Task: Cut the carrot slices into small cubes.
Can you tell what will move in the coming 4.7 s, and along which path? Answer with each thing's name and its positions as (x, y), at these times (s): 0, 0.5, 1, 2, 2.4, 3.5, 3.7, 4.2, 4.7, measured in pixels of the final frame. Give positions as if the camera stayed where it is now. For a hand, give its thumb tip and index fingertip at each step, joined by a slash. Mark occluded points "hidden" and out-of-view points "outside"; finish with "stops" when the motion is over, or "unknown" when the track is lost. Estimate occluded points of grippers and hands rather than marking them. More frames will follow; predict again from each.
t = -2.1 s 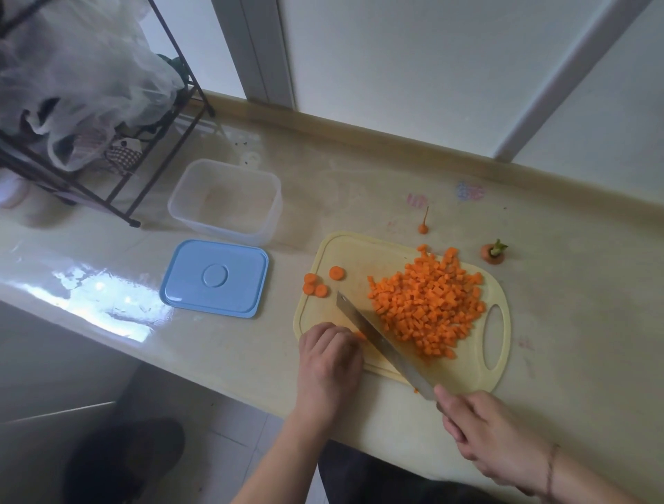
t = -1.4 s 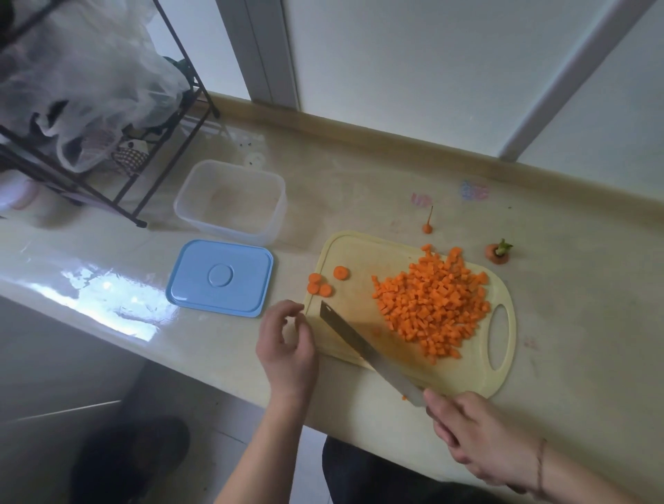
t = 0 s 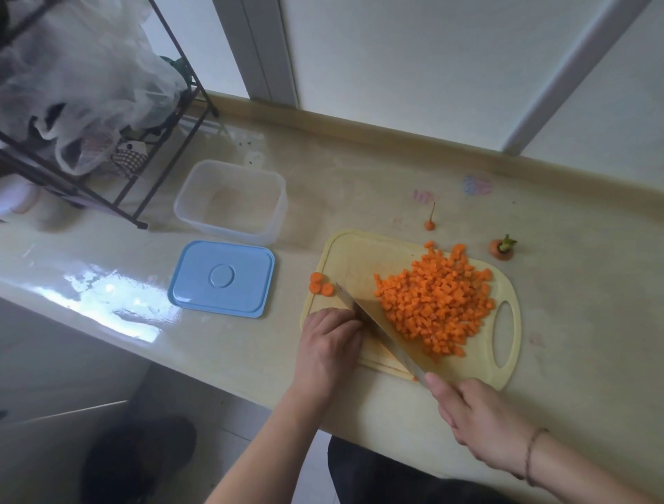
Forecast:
cleaver with wooden handle: (399, 354) (402, 360) (400, 357) (408, 353) (407, 354) (442, 371) (454, 371) (422, 354) (415, 349)
round carrot slice: hidden hidden hidden hidden (359, 317) (356, 320) (358, 322) (365, 319) (376, 324)
left hand: (359, 324)/(359, 322) (349, 324)/(350, 326) (350, 326)/(354, 327) (358, 324)/(360, 313) (359, 323)/(360, 316) (348, 320)/(370, 292) (351, 323)/(363, 316) (366, 322)/(362, 319) (379, 324)/(369, 315)
right hand: (427, 374)/(456, 422) (432, 379)/(461, 429) (426, 373)/(453, 423) (434, 371)/(461, 420) (430, 365)/(458, 418) (474, 398)/(513, 455) (485, 393)/(511, 453) (447, 376)/(468, 423) (441, 370)/(462, 416)

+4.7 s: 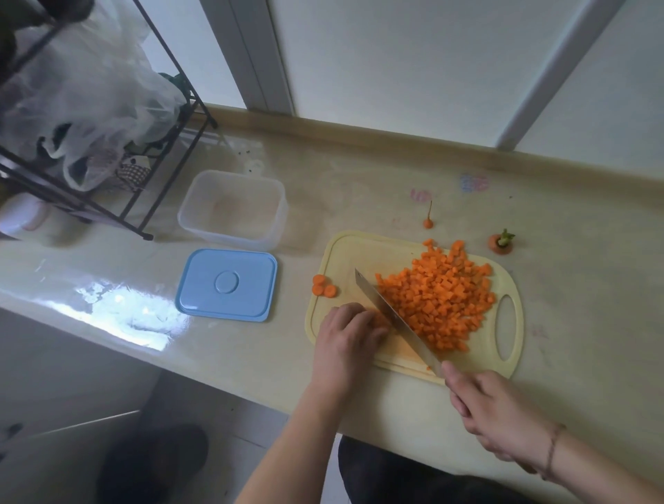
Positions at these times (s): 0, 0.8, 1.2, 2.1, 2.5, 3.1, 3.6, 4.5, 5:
cleaver with wooden handle: (417, 345) (402, 333) (399, 341) (431, 349) (417, 357) (407, 357) (407, 363) (391, 356) (395, 356)
round carrot slice: (331, 291) (331, 291) (331, 291) (331, 291) (338, 299) (348, 312) (357, 323) hidden hidden
left hand: (382, 322)/(372, 315) (375, 323)/(373, 320) (369, 328)/(372, 324) (331, 292)/(329, 286) (368, 327)/(362, 315) (364, 329)/(367, 324) (357, 327)/(360, 327) (344, 329)/(354, 325) (343, 334)/(353, 328)
right hand: (443, 364)/(466, 409) (424, 349)/(452, 402) (423, 360)/(455, 409) (456, 366)/(474, 414) (445, 369)/(469, 425) (434, 371)/(460, 422) (432, 380)/(464, 433) (417, 377)/(451, 421) (424, 385)/(455, 424)

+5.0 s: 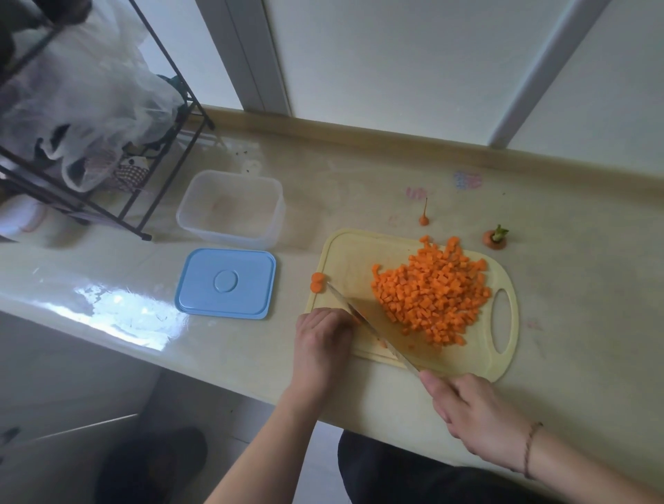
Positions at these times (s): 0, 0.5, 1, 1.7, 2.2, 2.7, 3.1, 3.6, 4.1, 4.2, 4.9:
cleaver with wooden handle: (393, 349) (396, 365) (401, 366) (461, 354) (412, 336) (400, 336) (397, 335) (392, 331) (405, 335) (395, 352) (414, 334)
round carrot slice: hidden (357, 323) (360, 326) (363, 318) (368, 309) (367, 310) (366, 311) (366, 313) (364, 315) hidden hidden
pair of overlapping carrot slices: (317, 283) (317, 283) (317, 283) (317, 283) (317, 283) (317, 283) (317, 283) (317, 283) (317, 283) (317, 283) (329, 292)
left hand: (342, 330)/(352, 323) (344, 298)/(356, 289) (354, 323)/(364, 323) (356, 322)/(364, 316) (369, 318)/(364, 314) (365, 318)/(367, 310) (362, 318)/(363, 313) (358, 324)/(367, 314) (305, 297)/(316, 287) (284, 281)/(292, 270) (334, 293)/(334, 284)
right hand: (422, 375)/(453, 414) (422, 390)/(463, 421) (433, 404)/(467, 418) (497, 391)/(530, 430) (435, 351)/(460, 399) (422, 350)/(449, 400) (421, 351)/(449, 401) (416, 343)/(440, 396) (430, 343)/(443, 397) (425, 358)/(440, 414) (438, 352)/(451, 402)

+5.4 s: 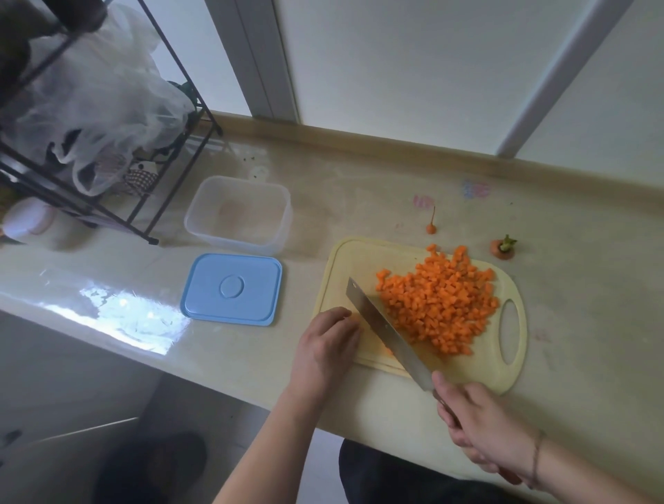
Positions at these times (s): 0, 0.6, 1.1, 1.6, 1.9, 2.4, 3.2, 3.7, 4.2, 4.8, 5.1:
cleaver with wooden handle: (406, 355) (409, 349) (399, 352) (396, 346) (429, 343) (441, 348) (404, 343) (397, 338) (406, 329) (385, 336) (376, 337)
pair of overlapping carrot slices: (355, 319) (365, 318) (365, 315) (365, 313) (365, 311) (370, 303) hidden hidden (362, 307) (356, 311) (354, 312)
left hand: (357, 328)/(353, 324) (362, 325)/(362, 321) (363, 325)/(364, 323) (360, 328)/(362, 325) (363, 329)/(359, 308) (366, 323)/(367, 319) (363, 315)/(365, 308) (362, 311)/(366, 308) (341, 311)/(351, 296) (341, 317)/(348, 309) (344, 318)/(343, 314)
right hand: (430, 369)/(450, 418) (433, 369)/(457, 415) (428, 368)/(451, 416) (422, 363)/(448, 413) (455, 359)/(479, 411) (470, 377)/(493, 423) (429, 368)/(452, 421) (421, 366)/(443, 416) (426, 344)/(442, 396) (407, 353)/(428, 408) (400, 363)/(424, 409)

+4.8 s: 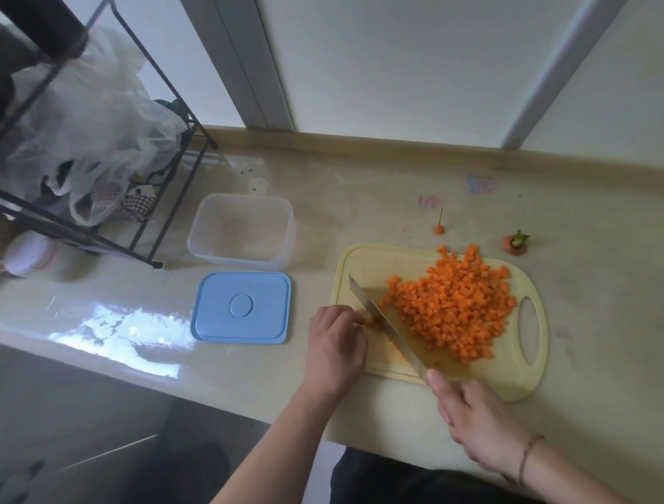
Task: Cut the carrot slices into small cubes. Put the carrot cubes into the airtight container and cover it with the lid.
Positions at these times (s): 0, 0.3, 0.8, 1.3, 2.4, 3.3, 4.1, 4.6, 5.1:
cleaver with wooden handle: (404, 349) (394, 350) (393, 342) (386, 347) (430, 341) (418, 371) (419, 359) (512, 355) (612, 350)
left hand: (355, 330)/(362, 320) (359, 330)/(357, 325) (359, 332)/(356, 329) (359, 338)/(356, 334) (393, 322)/(386, 318) (396, 330)/(374, 320) (406, 294)/(397, 293) unknown
right hand: (428, 367)/(454, 420) (422, 378)/(450, 422) (419, 367)/(439, 411) (409, 367)/(437, 415) (458, 351)/(455, 416) (412, 408)/(444, 400) (437, 388)/(451, 364) unknown

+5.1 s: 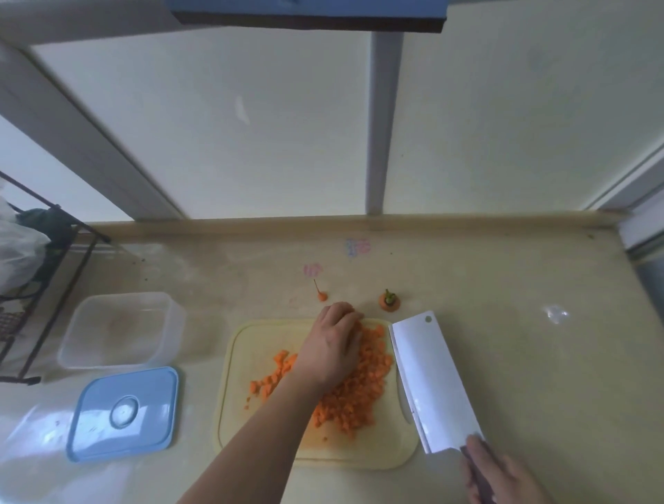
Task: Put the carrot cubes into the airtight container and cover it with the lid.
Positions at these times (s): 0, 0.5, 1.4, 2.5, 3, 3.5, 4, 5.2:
cleaver with wooden handle: (444, 408) (408, 410) (403, 411) (399, 407) (378, 407) (185, 378) (109, 363) (100, 388)
heap of diced carrot: (356, 383) (362, 369) (337, 374) (337, 378) hidden hidden hidden (98, 327)
left hand: (354, 331)/(356, 317) (375, 361)/(363, 322) (380, 368)/(369, 333) (371, 360)/(365, 322) (346, 359)/(333, 325) (150, 336)/(153, 312) (124, 325)/(132, 313) (118, 308)/(125, 304)
right hand: (451, 433)/(467, 498) (418, 433)/(430, 486) (417, 428)/(436, 494) (358, 378)/(367, 428) (391, 437)/(416, 491) (203, 384)/(219, 426) (124, 369)/(127, 404) (119, 386)/(126, 442)

